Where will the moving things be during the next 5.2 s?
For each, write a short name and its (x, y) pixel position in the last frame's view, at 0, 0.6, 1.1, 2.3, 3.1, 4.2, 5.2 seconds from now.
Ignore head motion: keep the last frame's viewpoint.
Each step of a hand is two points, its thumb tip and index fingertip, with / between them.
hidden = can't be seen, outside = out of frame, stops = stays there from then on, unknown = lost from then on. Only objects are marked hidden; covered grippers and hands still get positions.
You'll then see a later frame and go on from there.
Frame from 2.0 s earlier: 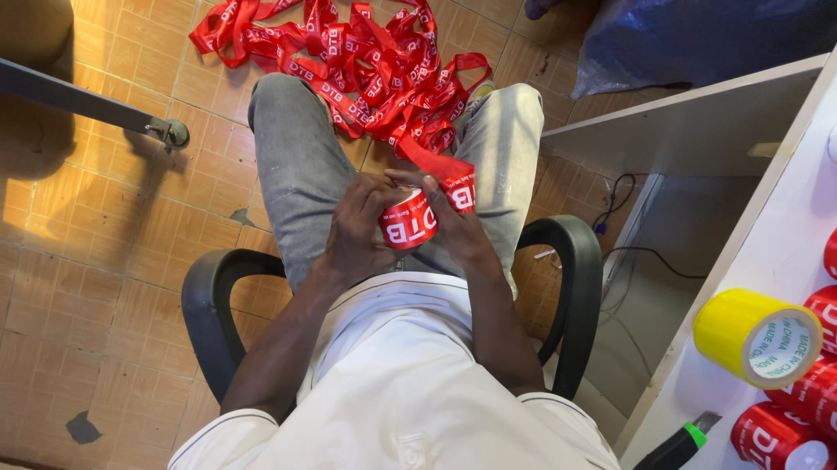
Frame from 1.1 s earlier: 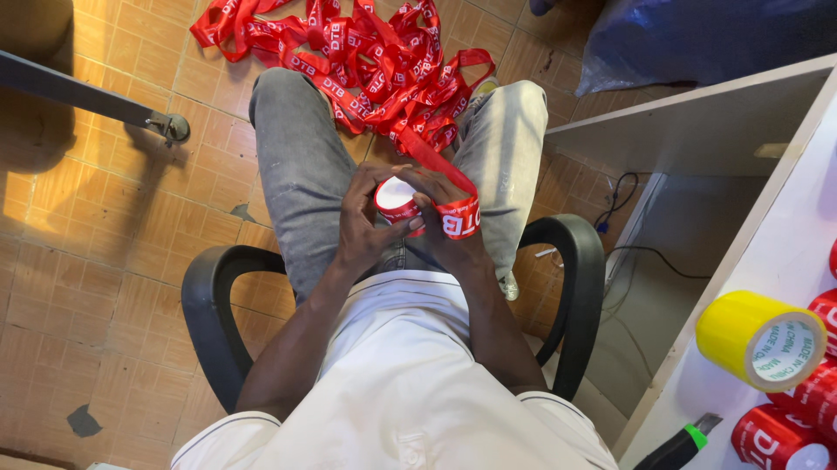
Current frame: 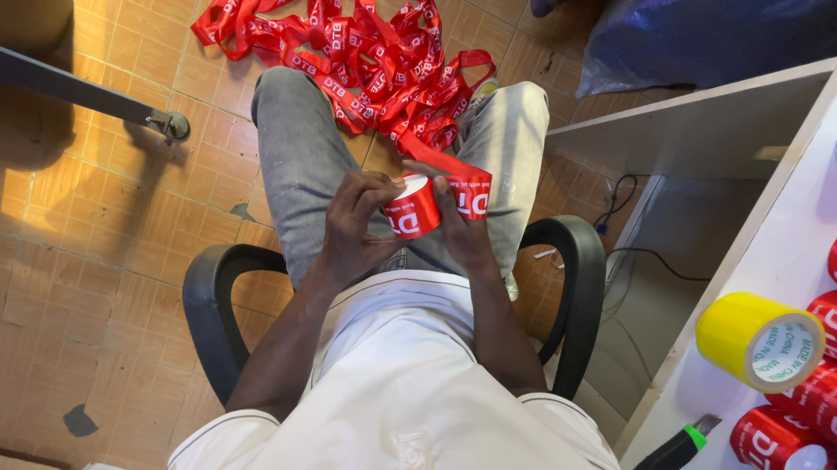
left hand: (422, 225)/(400, 192) (418, 200)/(403, 177) (428, 204)/(409, 173) (420, 225)/(421, 205) (414, 207)/(399, 165) (422, 207)/(403, 178) (427, 218)/(411, 179)
right hand: (432, 182)/(408, 161) (412, 183)/(398, 160) (419, 180)/(401, 158) (431, 177)/(395, 172) (417, 182)/(400, 165) (411, 181)/(400, 164) (441, 170)/(406, 164)

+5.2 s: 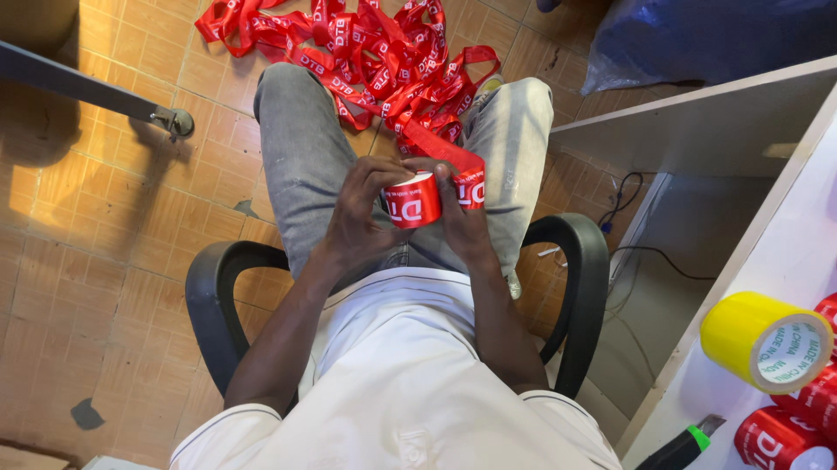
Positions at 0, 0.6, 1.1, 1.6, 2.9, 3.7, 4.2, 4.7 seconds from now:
left hand: (427, 216)/(411, 177) (411, 217)/(404, 190) (410, 215)/(414, 198) (420, 199)/(394, 166) (424, 224)/(402, 191) (419, 219)/(426, 203) (416, 220)/(401, 186) (422, 208)/(406, 176)
right hand: (441, 168)/(406, 161) (423, 181)/(397, 166) (416, 184)/(392, 166) (414, 178)/(402, 160) (433, 170)/(406, 163) (445, 174)/(407, 168) (430, 179)/(408, 166) (422, 181)/(408, 169)

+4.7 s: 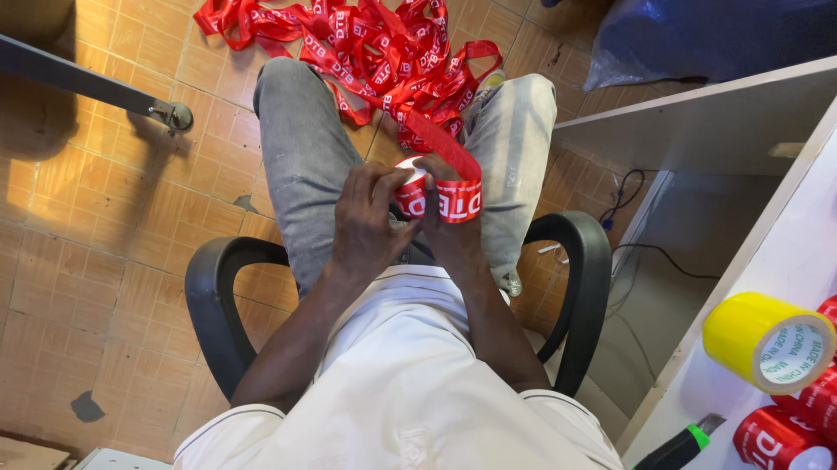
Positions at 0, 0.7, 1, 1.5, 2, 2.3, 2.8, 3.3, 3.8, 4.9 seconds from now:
red printed ribbon roll with white core: (409, 189) (414, 198) (410, 193) (420, 195) (422, 185) (408, 197) (395, 195) (388, 195) (403, 188) (418, 195)
left hand: (425, 203)/(410, 171) (422, 216)/(403, 180) (424, 200)/(411, 171) (430, 212)/(406, 181) (427, 217)/(403, 149) (434, 223)/(417, 165) (421, 207)/(406, 158) (410, 208)/(402, 152) (428, 211)/(409, 176) (427, 215)/(419, 185)
right hand: (426, 176)/(413, 163) (433, 165)/(412, 160) (423, 165)/(408, 162) (444, 162)/(414, 158) (452, 172)/(432, 157) (441, 196)/(423, 175) (419, 201)/(408, 164) (416, 189)/(400, 157) (424, 197)/(413, 165) (425, 200)/(419, 167)

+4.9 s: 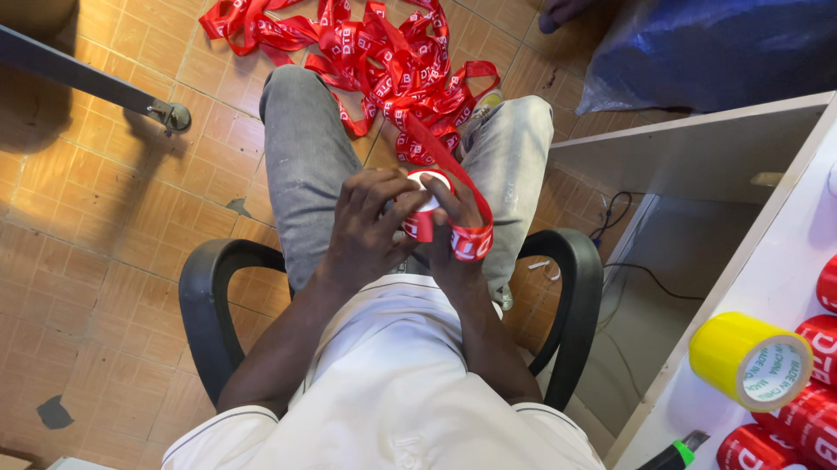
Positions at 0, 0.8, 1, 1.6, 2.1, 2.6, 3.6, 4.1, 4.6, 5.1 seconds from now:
red printed ribbon roll with white core: (424, 205) (425, 223) (422, 233) (424, 207) (408, 213) (396, 211) (406, 216) (401, 218) (402, 218) (398, 210)
left hand: (432, 225)/(426, 195) (436, 237)/(422, 206) (433, 255)/(420, 216) (433, 243)/(415, 173) (420, 237)/(408, 178) (406, 234)/(397, 182) (409, 252)/(416, 185) (419, 253)/(428, 193) (411, 250)/(416, 191) (415, 238)/(415, 182)
right hand: (430, 211)/(425, 179) (455, 200)/(421, 181) (458, 205)/(429, 188) (462, 195)/(430, 176) (435, 218)/(412, 192) (422, 215)/(401, 178) (439, 207)/(412, 177) (431, 208)/(403, 178) (434, 199)/(407, 181) (428, 213)/(408, 182)

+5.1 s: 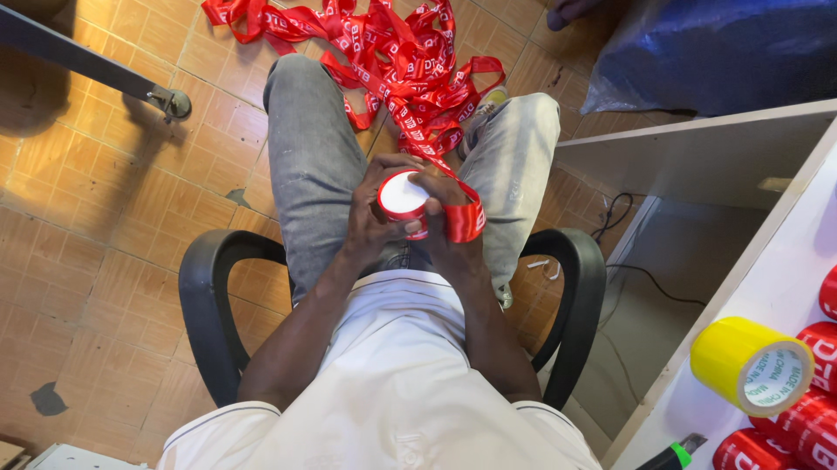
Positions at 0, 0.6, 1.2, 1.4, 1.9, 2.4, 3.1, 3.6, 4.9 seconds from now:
red printed ribbon roll with white core: (404, 202) (431, 203) (433, 200) (432, 205) (431, 198) (421, 200) (416, 203) (430, 203) (435, 198)
left hand: (421, 232)/(422, 175) (442, 244)/(443, 168) (444, 243)/(454, 170) (437, 248)/(453, 182) (440, 228)/(451, 172) (433, 239)/(441, 173) (443, 250)/(438, 171) (458, 247)/(449, 172) (445, 250)/(448, 169)
right hand: (434, 206)/(415, 175) (474, 210)/(440, 175) (477, 207)/(444, 167) (481, 195)/(445, 168) (449, 201)/(451, 152) (464, 208)/(436, 165) (451, 223)/(438, 181) (462, 235)/(455, 176) (457, 229)/(459, 176)

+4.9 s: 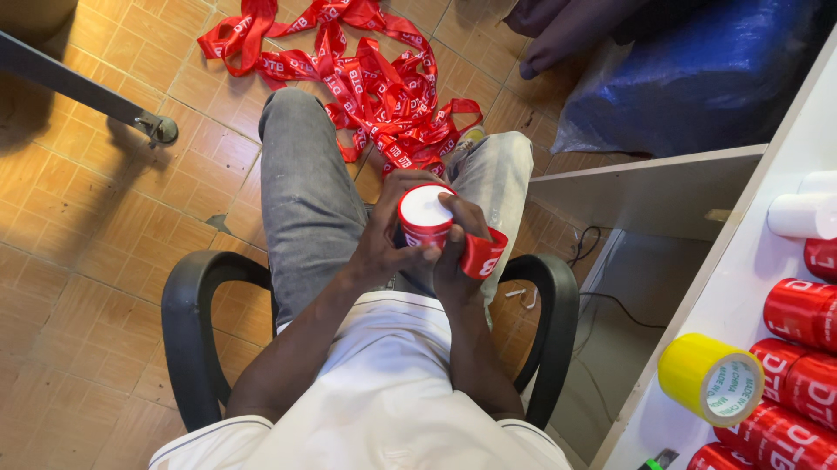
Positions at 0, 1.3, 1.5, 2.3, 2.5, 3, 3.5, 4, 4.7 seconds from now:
left hand: (436, 262)/(438, 190) (444, 243)/(434, 190) (432, 248)/(435, 198) (430, 243)/(453, 198) (441, 242)/(437, 187) (424, 252)/(450, 200) (433, 233)/(433, 209) (438, 232)/(424, 194) (448, 245)/(433, 190)
right hand: (446, 244)/(448, 196) (450, 223)/(430, 193) (447, 217)/(419, 191) (468, 214)/(435, 191) (453, 223)/(435, 191) (469, 218)/(433, 196) (469, 220)/(447, 192) (425, 227)/(438, 193) (438, 230)/(429, 199)

